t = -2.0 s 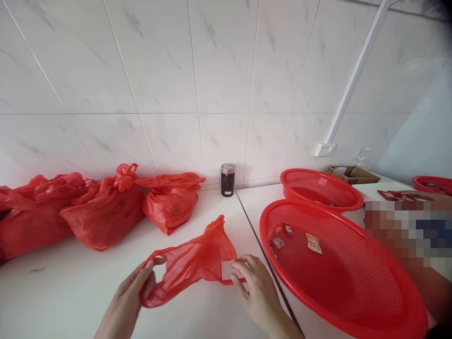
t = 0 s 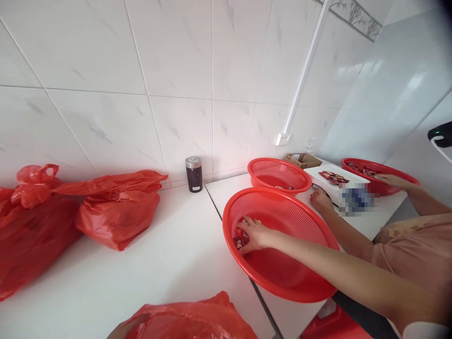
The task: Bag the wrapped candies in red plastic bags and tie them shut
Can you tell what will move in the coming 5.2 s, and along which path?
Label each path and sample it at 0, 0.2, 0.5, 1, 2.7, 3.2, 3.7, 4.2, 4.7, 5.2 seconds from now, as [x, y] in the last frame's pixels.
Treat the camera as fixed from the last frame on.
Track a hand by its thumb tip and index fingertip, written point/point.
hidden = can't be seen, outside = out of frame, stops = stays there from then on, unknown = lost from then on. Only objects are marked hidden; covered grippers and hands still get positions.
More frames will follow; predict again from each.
red plastic bag: hidden hidden hidden [191, 313] outside outside outside [148, 326] [159, 302] [186, 284]
handful of wrapped candies: [242, 236] [243, 240] [241, 240] [219, 248] hidden hidden hidden hidden hidden hidden
right hand: [241, 257]/[237, 228] [242, 253]/[239, 237] [243, 253]/[238, 241] [209, 264]/[211, 251] [154, 214]/[144, 205] [57, 292]/[53, 264] [90, 313]/[78, 291] [140, 269]/[134, 275] [192, 246]/[195, 251] unknown

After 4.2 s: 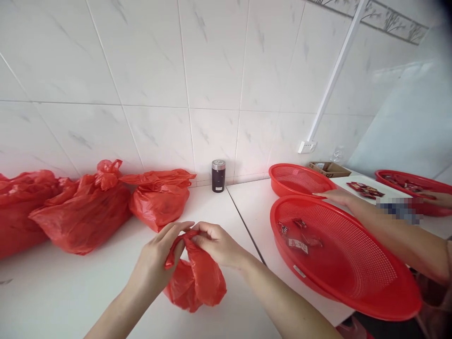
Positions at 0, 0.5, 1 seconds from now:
red plastic bag: [196, 280] [195, 273] [213, 266]
left hand: [181, 239]/[192, 228] [159, 273]/[164, 276] [178, 266]/[186, 254]
right hand: [191, 237]/[185, 242] [221, 233]/[222, 239] unknown

